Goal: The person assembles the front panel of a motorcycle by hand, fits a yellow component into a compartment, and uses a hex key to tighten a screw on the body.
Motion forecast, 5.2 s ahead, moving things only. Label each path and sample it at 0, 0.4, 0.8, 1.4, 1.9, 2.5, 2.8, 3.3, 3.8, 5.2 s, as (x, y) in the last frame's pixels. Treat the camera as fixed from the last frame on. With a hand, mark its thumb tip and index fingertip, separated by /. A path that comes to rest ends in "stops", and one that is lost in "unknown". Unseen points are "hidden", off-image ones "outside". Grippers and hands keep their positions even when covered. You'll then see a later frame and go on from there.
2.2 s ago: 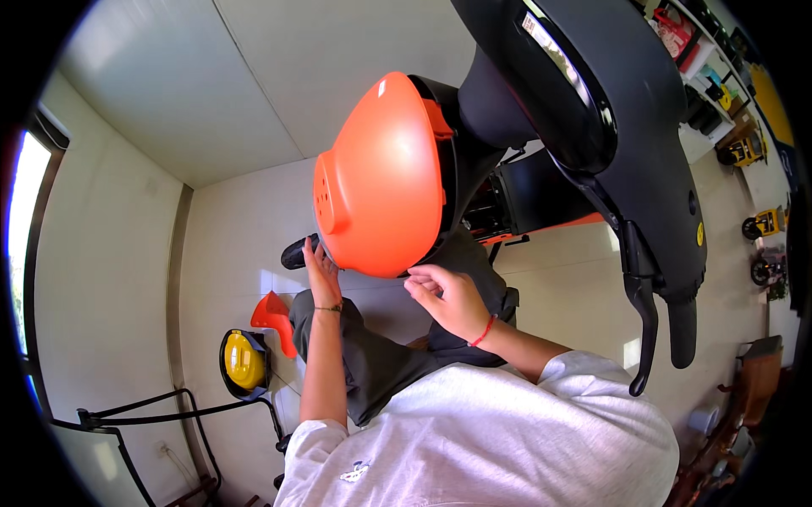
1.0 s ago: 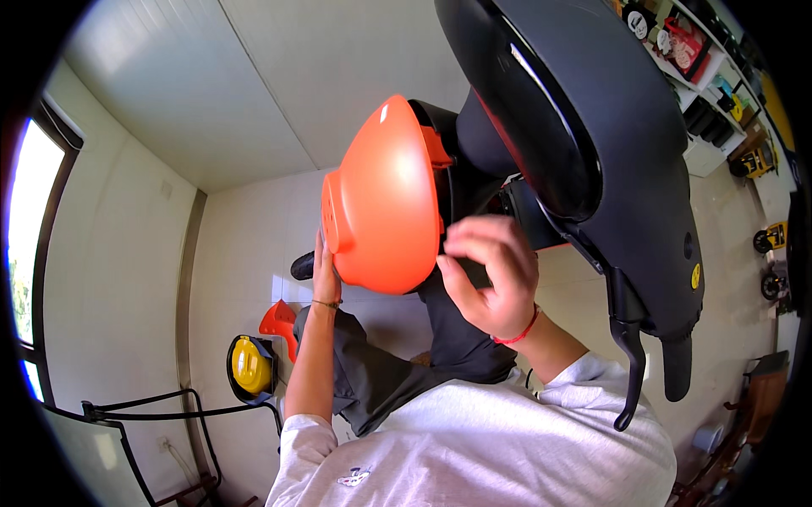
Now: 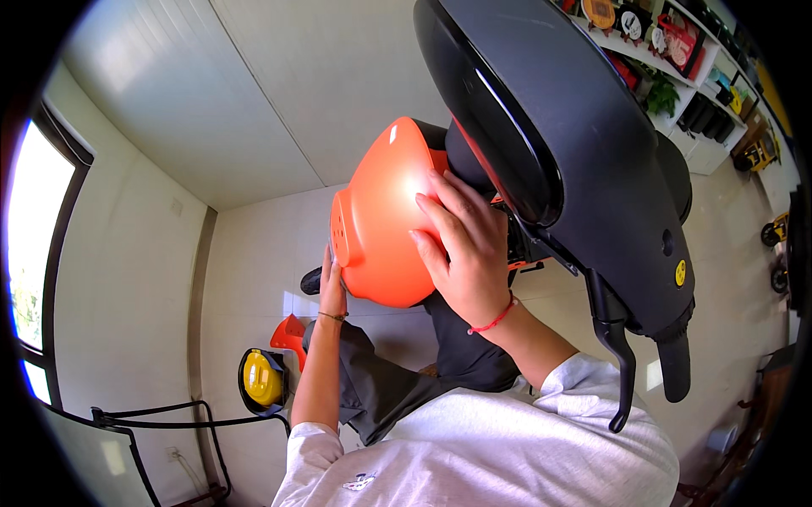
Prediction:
orange front panel with headlight: (391, 213) (386, 213) (340, 220) (348, 255) (366, 258) (421, 244) (439, 240) (434, 241) (434, 238) (446, 237)
left hand: (338, 259)/(333, 244) (337, 253)/(340, 242) (333, 251)/(335, 243) (364, 277)/(375, 265) (370, 263)/(372, 258) (424, 304)/(438, 303) (413, 292)/(435, 281) (414, 294)/(431, 281) (412, 294)/(428, 280) (429, 296)/(440, 276)
right hand: (425, 236)/(427, 196) (414, 275)/(462, 216) (413, 267)/(458, 217) (379, 328)/(357, 327) (278, 256)/(281, 248) (372, 222)/(392, 212) (400, 214)/(415, 214) (395, 216)/(409, 217) (394, 219)/(412, 222) (401, 218)/(417, 219)

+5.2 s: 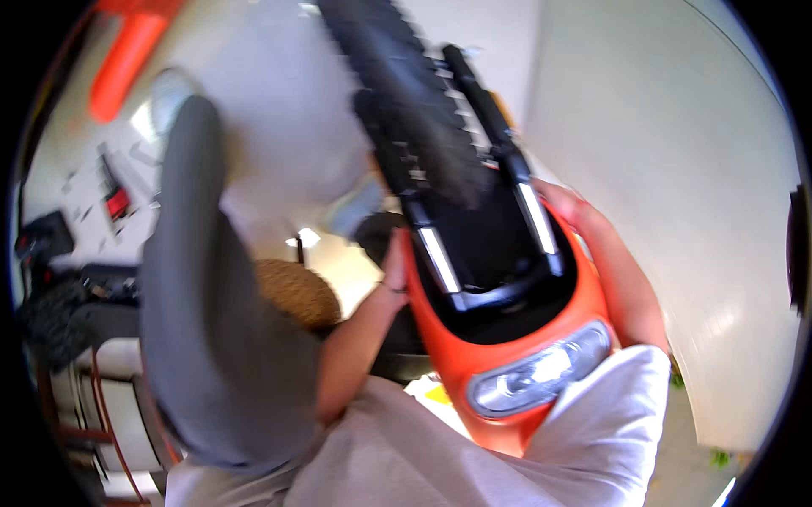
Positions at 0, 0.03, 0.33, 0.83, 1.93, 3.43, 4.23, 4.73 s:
orange front panel with headlight: (514, 357) (515, 355) (534, 365) stops
black-handled hex driver: (117, 208) (117, 208) (117, 208) (117, 208) (117, 208) (104, 194) (287, 440) (346, 406)
left hand: (402, 229)/(436, 236) (404, 229)/(437, 233) (410, 223)/(433, 223) (377, 318)/(371, 291) (181, 189)/(178, 188) (113, 194)/(113, 196) (143, 339)/(157, 329) (122, 222)/(114, 214)
right hand: (529, 182)/(520, 196) (535, 181)/(527, 191) (652, 83)/(657, 61) unknown

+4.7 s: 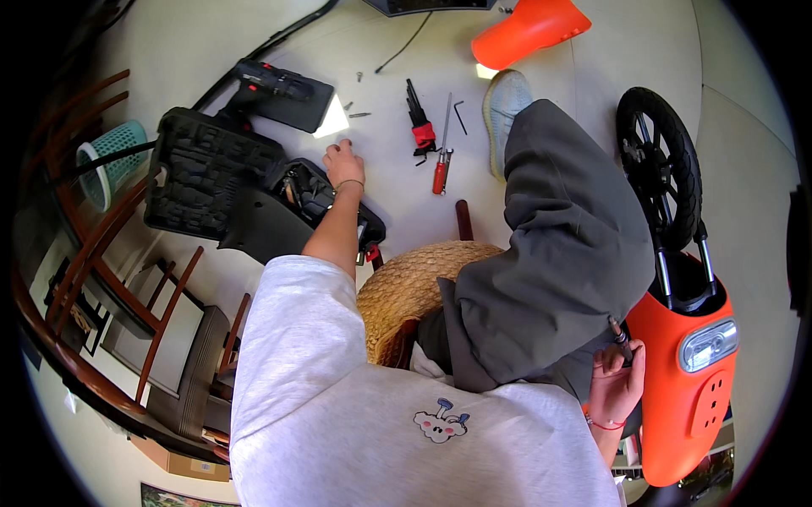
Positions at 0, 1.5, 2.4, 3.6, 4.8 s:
black-handled hex driver: (622, 342) (599, 370) (595, 348) (601, 327) (591, 301)
small metal screw: hidden (649, 313) (612, 315) (613, 299) (604, 272)
left hand: (355, 159)/(351, 147) (655, 314)/(651, 308) (618, 310)/(614, 310) (619, 293)/(612, 294) (608, 266)/(603, 275)
right hand: (643, 351)/(632, 347) (581, 376)/(579, 365) (584, 364)/(579, 356) (591, 342)/(586, 336) (586, 318)/(582, 310)

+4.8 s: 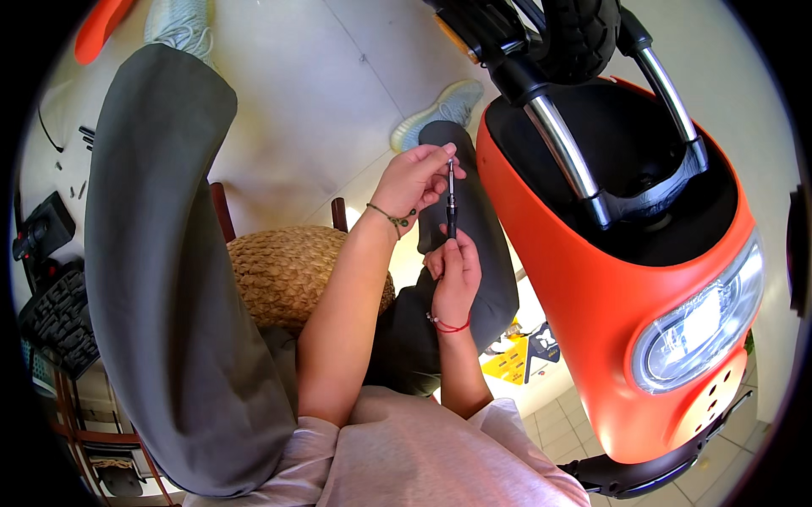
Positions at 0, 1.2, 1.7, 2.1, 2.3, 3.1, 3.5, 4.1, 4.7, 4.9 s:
black-handled hex driver: (452, 210) (453, 218) (406, 197) (405, 185) (406, 179) (426, 166) (424, 159) (420, 158) (422, 142) (416, 146)
small metal screw: (450, 158) (458, 173) (469, 167) (476, 163) stops
left hand: (452, 146)/(452, 163) (466, 156)/(462, 171) (475, 170)/(467, 170) (472, 167)/(466, 164) (474, 169)/(469, 166) (387, 132)/(368, 161) (397, 142)/(382, 158) (382, 143)/(385, 163) (381, 129)/(390, 110) (376, 137)/(391, 125)
right hand: (450, 242)/(442, 229) (451, 247)/(440, 233) (418, 200)/(402, 186) (412, 182)/(402, 169) (413, 178)/(406, 166) (418, 169)/(409, 154) (428, 157)/(415, 147) (429, 157)/(422, 147) (439, 145)/(434, 135) (436, 143)/(428, 138)

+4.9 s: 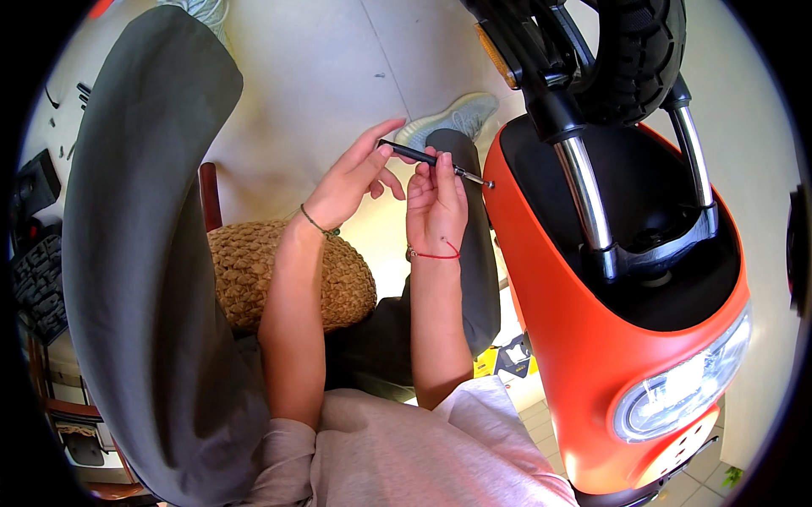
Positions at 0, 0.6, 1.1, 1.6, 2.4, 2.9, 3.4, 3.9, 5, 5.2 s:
left hand: (388, 143)/(404, 132) (398, 155)/(409, 149) (390, 136)/(397, 158) (392, 138)/(388, 162) (394, 147)/(414, 134) (402, 139)/(385, 136) (411, 157)/(418, 153) (406, 157)/(403, 161) (391, 139)/(406, 123) (391, 137)/(400, 137)
right hand: (448, 159)/(440, 152) (439, 172)/(431, 165) (449, 165)/(440, 153) (442, 164)/(438, 149) (446, 154)/(429, 145) (435, 169)/(431, 153) (454, 168)/(442, 168) (445, 169)/(435, 159) (450, 165)/(444, 157) (448, 173)/(448, 159)

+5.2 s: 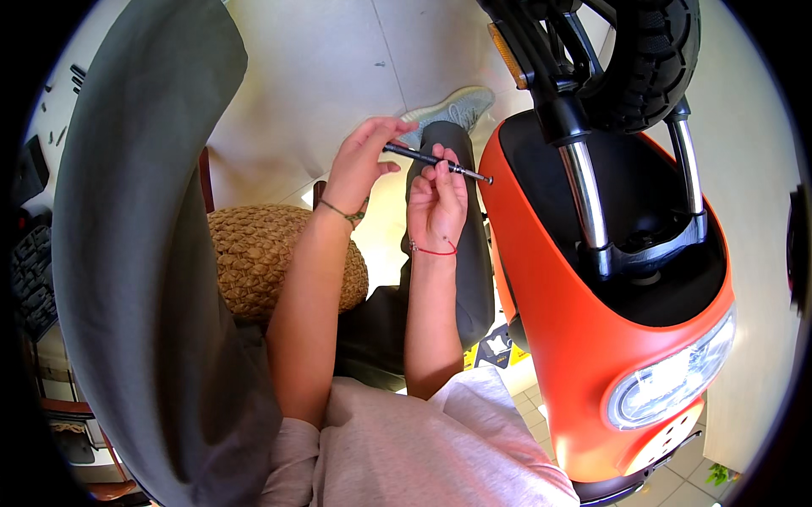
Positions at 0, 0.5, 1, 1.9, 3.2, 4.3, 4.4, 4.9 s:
left hand: (394, 128)/(401, 127) (399, 132)/(398, 132) (403, 127)/(419, 129) (402, 138)/(405, 141) (399, 121)/(414, 132) (399, 132)/(415, 118) (399, 127)/(413, 123) (399, 144)/(411, 124)
right hand: (447, 166)/(448, 152) (446, 161)/(442, 150) (453, 159)/(446, 150) (461, 164)/(455, 149) (464, 163)/(458, 147) (460, 163)/(450, 150) (459, 162)/(451, 149) (455, 155)/(448, 144)

